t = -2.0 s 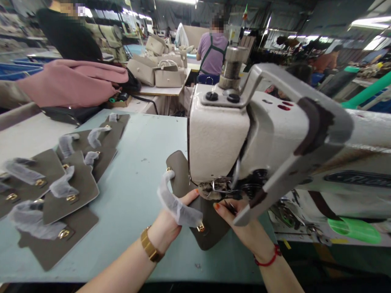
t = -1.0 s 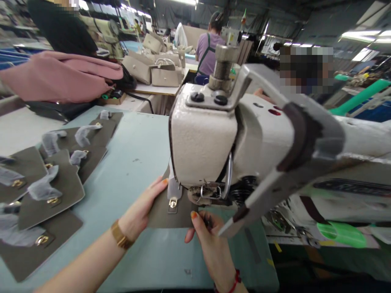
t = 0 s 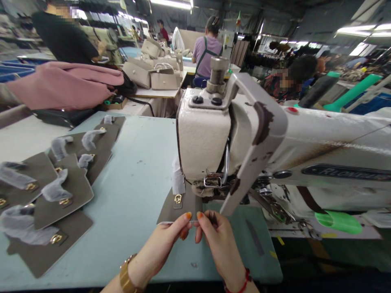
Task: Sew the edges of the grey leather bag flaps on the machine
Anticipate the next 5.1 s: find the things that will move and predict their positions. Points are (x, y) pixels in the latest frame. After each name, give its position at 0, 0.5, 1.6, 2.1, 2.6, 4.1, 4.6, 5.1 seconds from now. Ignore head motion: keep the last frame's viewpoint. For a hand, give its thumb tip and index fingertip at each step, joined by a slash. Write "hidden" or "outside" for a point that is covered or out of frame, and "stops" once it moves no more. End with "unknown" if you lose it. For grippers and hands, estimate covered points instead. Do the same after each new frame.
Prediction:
grey leather bag flap with wrapped handle: (180, 195) (180, 195) (178, 187) (177, 180) (176, 177) (167, 198) (156, 194) (153, 199)
small metal thread snips: (212, 220) (210, 217) (210, 206) (210, 222) (201, 246) hidden (205, 205) (207, 205)
left hand: (189, 214)/(184, 236) (191, 213)/(195, 230) (193, 201)/(199, 213) (192, 194)/(186, 209) (192, 190)/(183, 204) unknown
right hand: (198, 211)/(199, 233) (198, 210)/(196, 226) (199, 200)/(198, 215) (201, 216)/(196, 228) (206, 248)/(200, 244) (196, 196)/(187, 210) (195, 196)/(197, 214) (196, 196)/(194, 208)

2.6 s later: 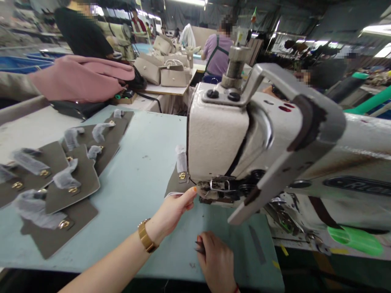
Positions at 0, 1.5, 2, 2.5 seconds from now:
grey leather bag flap with wrapped handle: (180, 175) (169, 196) (159, 191) (155, 195)
small metal thread snips: (200, 247) hidden (207, 207) (209, 207)
right hand: (205, 249)/(199, 245) (199, 196)/(189, 209) (198, 197)/(199, 215) (199, 197)/(196, 208)

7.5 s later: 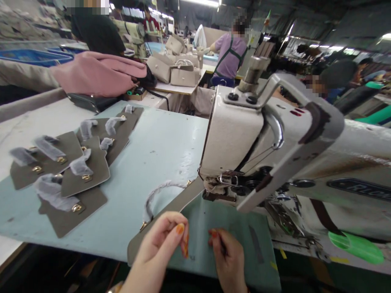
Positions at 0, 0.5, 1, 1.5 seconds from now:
grey leather bag flap with wrapped handle: (166, 220) (165, 219) (184, 233) (192, 233)
small metal thread snips: hidden (201, 200) (208, 204) (215, 210)
right hand: (214, 233)/(208, 238) (195, 190)/(191, 206) (200, 197)/(199, 211) (203, 202)/(209, 217)

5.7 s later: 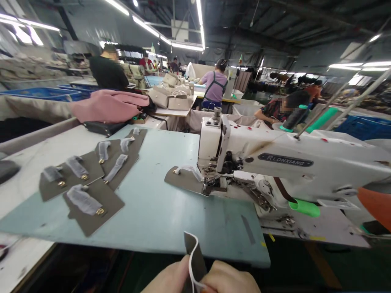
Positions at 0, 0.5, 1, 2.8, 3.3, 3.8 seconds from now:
grey leather bag flap with wrapped handle: hidden hidden hidden (195, 250) (179, 267) (171, 249)
grey lining panel with white backing: hidden hidden (242, 275) (204, 257) (200, 264) (199, 245)
small metal thread snips: hidden hidden (284, 264) hidden hidden (245, 251)

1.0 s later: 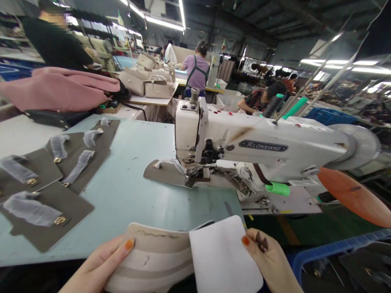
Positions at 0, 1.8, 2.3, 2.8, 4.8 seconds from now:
grey leather bag flap with wrapped handle: hidden (174, 247) (158, 266) (152, 247) (206, 226)
grey lining panel with white backing: (225, 259) (183, 253) (181, 258) (182, 237) hidden
small metal thread snips: (261, 242) hidden hidden (228, 234) hidden

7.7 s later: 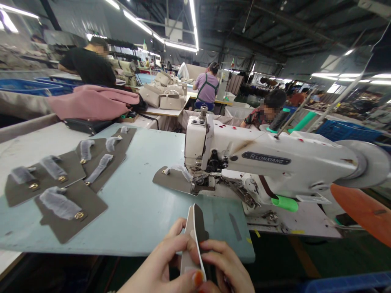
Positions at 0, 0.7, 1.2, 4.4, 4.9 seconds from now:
grey leather bag flap with wrapped handle: (189, 246) (189, 249) (188, 246) (156, 212) (156, 212)
grey lining panel with white backing: (200, 240) (200, 240) (218, 239) (196, 250) (205, 248)
left hand: (197, 273)/(197, 267) (195, 274)/(198, 265) (179, 251)/(195, 246) (186, 261)/(193, 269) (203, 289)/(206, 260)

